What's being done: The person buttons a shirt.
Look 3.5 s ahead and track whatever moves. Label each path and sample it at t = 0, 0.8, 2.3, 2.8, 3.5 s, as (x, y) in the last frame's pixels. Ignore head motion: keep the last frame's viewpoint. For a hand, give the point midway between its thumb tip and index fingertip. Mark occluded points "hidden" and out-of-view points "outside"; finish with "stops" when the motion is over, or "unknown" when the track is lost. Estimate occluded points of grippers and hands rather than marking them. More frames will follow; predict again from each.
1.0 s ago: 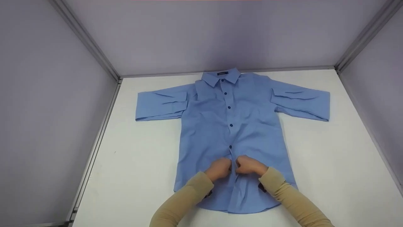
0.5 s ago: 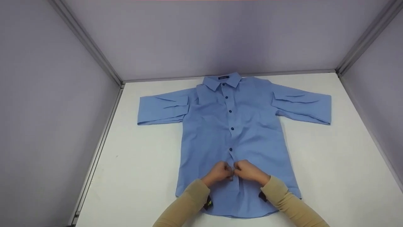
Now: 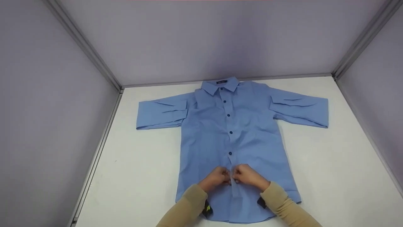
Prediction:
left hand: (229, 180) (228, 175) (214, 165) (190, 153) unknown
right hand: (234, 178) (233, 175) (249, 162) (267, 151) unknown

